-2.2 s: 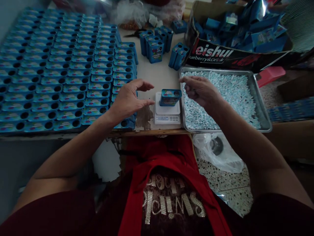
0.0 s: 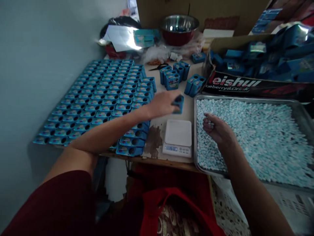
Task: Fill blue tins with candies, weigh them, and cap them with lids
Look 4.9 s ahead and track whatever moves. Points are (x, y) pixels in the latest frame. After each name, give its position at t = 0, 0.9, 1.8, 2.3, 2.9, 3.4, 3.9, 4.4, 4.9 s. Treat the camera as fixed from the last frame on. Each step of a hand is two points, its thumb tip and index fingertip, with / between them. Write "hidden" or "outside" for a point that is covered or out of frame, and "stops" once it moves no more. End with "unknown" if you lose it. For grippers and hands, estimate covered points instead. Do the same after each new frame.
blue candy tin: (179, 104) hidden (147, 77) stops
blue candy tin: (172, 81) (172, 81) (187, 133) (183, 130) stops
handful of white and blue candies: (210, 124) (210, 123) (215, 122) (211, 135) hidden hidden (223, 133) (216, 131) hidden
right hand: (203, 114)/(205, 115) (206, 114)/(204, 117) (213, 115)/(217, 114) (196, 133)/(203, 133) (186, 128)/(191, 122) (187, 131)/(189, 122) (217, 128)/(222, 124) (212, 129)/(213, 127) (189, 127)/(188, 121)

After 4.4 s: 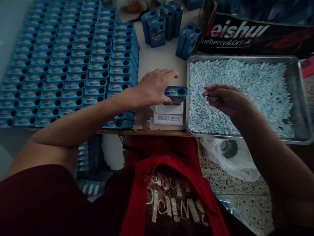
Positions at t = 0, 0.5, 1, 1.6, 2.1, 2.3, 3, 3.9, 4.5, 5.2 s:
blue candy tin: (175, 95) (175, 94) (176, 96) (177, 92) outside outside (122, 20) stops
blue candy tin: (157, 33) (157, 33) (157, 33) (157, 33) (157, 33) (157, 34) (169, 79) (171, 96) stops
left hand: (172, 102)/(177, 81) (168, 103)/(169, 84) (171, 109)/(177, 89) (178, 98)/(181, 89) outside outside (135, 9)/(129, 3) (146, 104)/(154, 88) (162, 103)/(164, 88) (158, 98)/(160, 86)
right hand: (204, 93)/(206, 90) (180, 89)/(178, 83) (188, 68)/(187, 72) (184, 78)/(190, 81) (165, 31)/(164, 26) (163, 24)/(162, 25) (175, 76)/(174, 78) (193, 96)/(199, 94) (177, 89)/(181, 89) (177, 89)/(174, 90)

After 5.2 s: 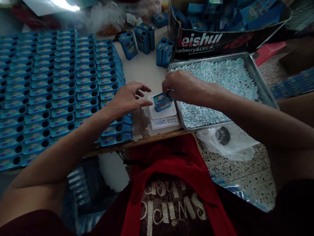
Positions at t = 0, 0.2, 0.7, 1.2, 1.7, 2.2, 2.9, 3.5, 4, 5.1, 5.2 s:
handful of white and blue candies: hidden hidden (197, 105) (198, 98) (175, 87) hidden hidden hidden hidden (197, 99) (191, 92)
left hand: (152, 104)/(151, 94) (154, 103)/(151, 94) (157, 97)/(153, 88) (158, 94)/(154, 83) (149, 95)/(144, 87) (147, 95)/(142, 86) (155, 107)/(154, 88) (160, 104)/(157, 95) (155, 106)/(151, 95) (157, 103)/(152, 90) (157, 102)/(149, 90)
right hand: (167, 93)/(165, 95) (169, 86)/(163, 86) (197, 108)/(192, 105) (191, 96)/(195, 94) (166, 94)/(169, 96) (167, 92)/(168, 90) (167, 91)/(171, 90) (167, 95)/(168, 99) (177, 87)/(178, 93) (186, 95)/(192, 96) (181, 94)/(186, 95)

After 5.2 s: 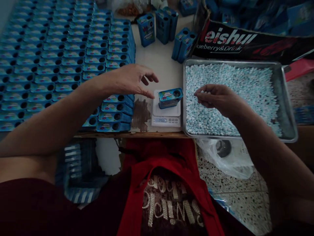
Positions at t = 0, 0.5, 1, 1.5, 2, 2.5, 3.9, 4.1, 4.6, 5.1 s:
blue candy tin: (170, 98) (170, 98) (170, 98) (170, 98) (170, 98) (170, 98) (171, 98) (171, 97) (183, 78) (170, 55)
handful of white and blue candies: (203, 96) (185, 87) (191, 80) (210, 105) hidden hidden hidden hidden hidden hidden
left hand: (162, 99)/(158, 83) (151, 99)/(149, 82) (153, 98)/(151, 81) (158, 103)/(154, 85) (149, 107)/(151, 89) (147, 107)/(148, 89) (167, 108)/(168, 90) (169, 106)/(169, 93) (178, 81)/(182, 76) (168, 54)/(164, 41)
right hand: (190, 96)/(196, 97) (171, 94)/(173, 93) (179, 86)/(179, 83) (202, 100)/(206, 99) (175, 94)/(178, 89) (182, 92)/(176, 92) (183, 87)/(182, 83) (194, 85)/(193, 82) (199, 55)/(190, 77) (205, 74)/(203, 74)

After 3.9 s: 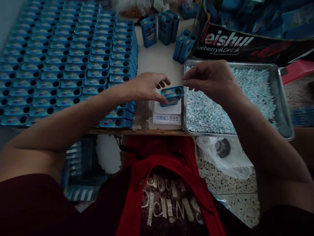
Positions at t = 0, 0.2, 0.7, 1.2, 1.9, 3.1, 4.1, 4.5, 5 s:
blue candy tin: (172, 96) (172, 95) (183, 77) (171, 55) (125, 13) (125, 19) stops
handful of white and blue candies: hidden hidden hidden hidden hidden (203, 99) (217, 95) (207, 91) (194, 90)
left hand: (168, 105)/(169, 88) (170, 104)/(170, 92) (178, 80)/(183, 75) (170, 54)/(166, 42) (144, 4)/(137, 19) (154, 101)/(154, 87) (164, 93)/(163, 83) (164, 90)/(163, 81) (157, 95)/(157, 83)
right hand: (183, 84)/(183, 81) (194, 84)/(193, 81) (199, 55)/(190, 77) (205, 73)/(203, 74) (198, 80)/(200, 77) (200, 101)/(200, 99) (211, 89)/(219, 91) (198, 85)/(201, 82) (185, 88)/(189, 84)

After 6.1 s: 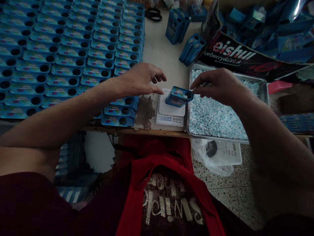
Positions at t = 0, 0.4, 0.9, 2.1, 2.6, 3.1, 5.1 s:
blue candy tin: (179, 97) (179, 98) (179, 98) (182, 95) outside (133, 4) (140, 2)
handful of white and blue candies: (205, 85) (209, 107) (210, 100) (207, 92) hidden hidden hidden
left hand: (166, 95)/(166, 82) (178, 94)/(181, 83) (188, 97)/(187, 89) (182, 100)/(186, 93) outside (159, 7)/(155, 2) (167, 95)/(167, 82)
right hand: (190, 93)/(191, 91) (206, 107)/(208, 101) (205, 95)/(205, 95) (202, 89)/(203, 89) (206, 91)/(205, 92) (206, 91)/(204, 93) (209, 104)/(213, 101)

